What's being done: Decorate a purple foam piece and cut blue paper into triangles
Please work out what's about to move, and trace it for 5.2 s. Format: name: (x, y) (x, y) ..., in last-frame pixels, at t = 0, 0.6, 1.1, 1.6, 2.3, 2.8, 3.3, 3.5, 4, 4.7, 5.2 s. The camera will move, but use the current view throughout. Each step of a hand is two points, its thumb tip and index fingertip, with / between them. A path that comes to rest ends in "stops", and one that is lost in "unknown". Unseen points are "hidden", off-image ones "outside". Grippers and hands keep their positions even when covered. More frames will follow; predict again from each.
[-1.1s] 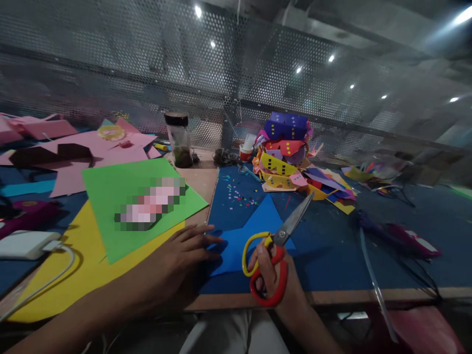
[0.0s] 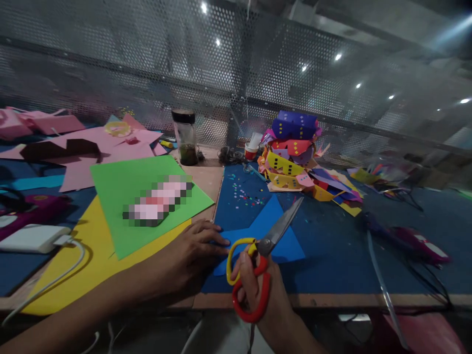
red and yellow scissors: (263, 250) (251, 248) (260, 248) (251, 251) (243, 251) (261, 248) (324, 253) (344, 254) (358, 262) (266, 269) (256, 274)
folded blue paper: (260, 236) (261, 236) (260, 236) (261, 240) (262, 244) (259, 242) (257, 245) (258, 245) (264, 249) (266, 244) (266, 243)
right hand: (240, 250)/(237, 259) (233, 251)/(229, 259) (233, 249)/(228, 258) (229, 252)/(225, 260) (223, 252)/(222, 263) (238, 249)/(235, 263) (300, 247)/(295, 264) (318, 248)/(316, 258) (333, 251)/(313, 268) (236, 270)/(233, 278) (233, 274)/(231, 277)

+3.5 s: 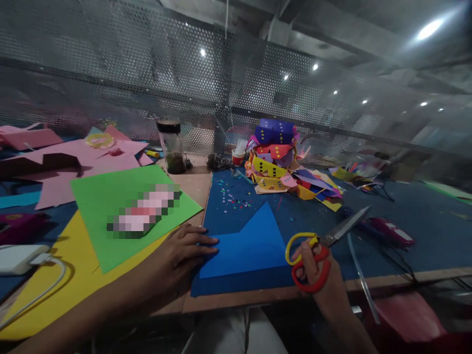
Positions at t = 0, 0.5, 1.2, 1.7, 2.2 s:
red and yellow scissors: (322, 245) (331, 250) (252, 266) (243, 272) hidden
left hand: (204, 256)/(219, 252) (215, 263)/(231, 256) (222, 257)/(236, 248) stops
right hand: (299, 242)/(300, 252) (309, 243)/(296, 261) (224, 270)/(222, 279) (221, 275)/(220, 279) unknown

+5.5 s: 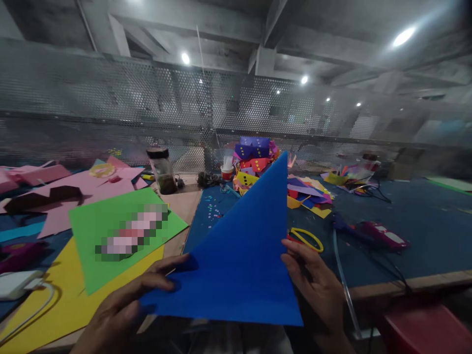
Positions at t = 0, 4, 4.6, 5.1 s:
red and yellow scissors: (301, 238) (248, 277) (298, 262) (251, 254)
folded blue paper: (242, 264) (204, 264) (214, 258) (218, 258)
left hand: (142, 297)/(168, 291) (259, 322)/(254, 322) (216, 310)/(219, 275) (218, 321)/(225, 284)
right hand: (286, 256)/(284, 243) (253, 312)/(254, 276) (284, 270)/(276, 281) (232, 259)/(235, 271)

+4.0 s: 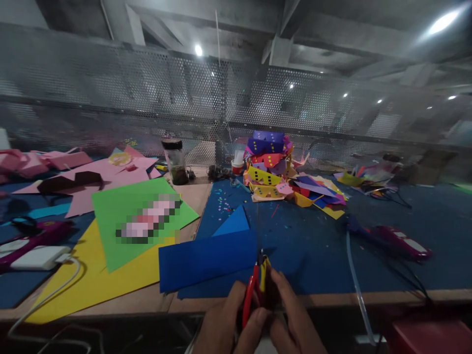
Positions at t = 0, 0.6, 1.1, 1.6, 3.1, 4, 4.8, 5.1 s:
red and yellow scissors: (260, 270) (314, 261) (263, 248) (289, 245) (278, 246) (250, 248) (245, 250) (243, 249)
folded blue paper: (215, 254) (224, 249) stops
left hand: (271, 315)/(264, 314) (225, 298)/(228, 266) (226, 308)/(234, 274) (228, 310)/(235, 276) (224, 305)/(235, 275) (194, 305)/(203, 277) (201, 312)/(204, 276) (204, 311)/(208, 276)
right hand: (263, 305)/(264, 270) (298, 267)/(288, 277) (242, 251)/(245, 263) (267, 248)/(271, 261) (257, 247)/(259, 260) (230, 255)/(234, 267) (224, 254)/(228, 271) (222, 255)/(226, 268)

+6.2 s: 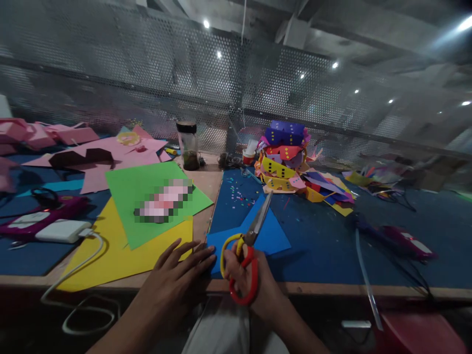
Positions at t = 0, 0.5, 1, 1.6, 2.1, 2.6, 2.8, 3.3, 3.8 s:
red and yellow scissors: (248, 244) (234, 246) (238, 247) (305, 234) (333, 237) (272, 247) (277, 250) (268, 237) (305, 269)
left hand: (199, 278)/(216, 257) (202, 282)/(209, 250) (203, 281)/(209, 250) (204, 286)/(214, 262) (203, 291)/(211, 258) (282, 277)/(277, 261) (282, 279)/(279, 265) (275, 261)/(271, 254) (308, 295)/(306, 300)
right hand: (221, 250)/(222, 265) (211, 254)/(213, 266) (215, 254)/(217, 266) (285, 234)/(286, 248) (311, 236)/(315, 244) (282, 272)/(279, 245) (295, 272)/(283, 250) (333, 278)/(321, 284) (320, 288)/(303, 270)

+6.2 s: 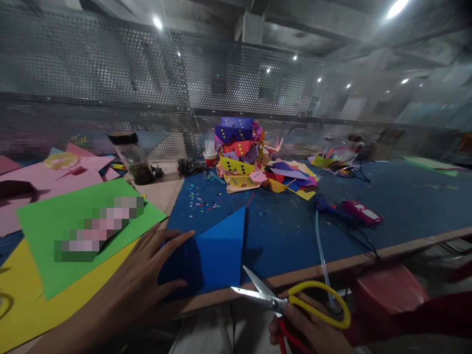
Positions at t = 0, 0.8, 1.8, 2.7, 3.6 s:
red and yellow scissors: hidden (277, 304) (273, 293) (282, 297) (277, 292)
folded blue paper: (212, 254) (215, 253) (215, 251) (195, 249) (195, 249)
left hand: (185, 276)/(190, 234) (188, 272)/(206, 248) (191, 276)/(206, 249) (296, 264)/(297, 266) (275, 247)/(279, 242)

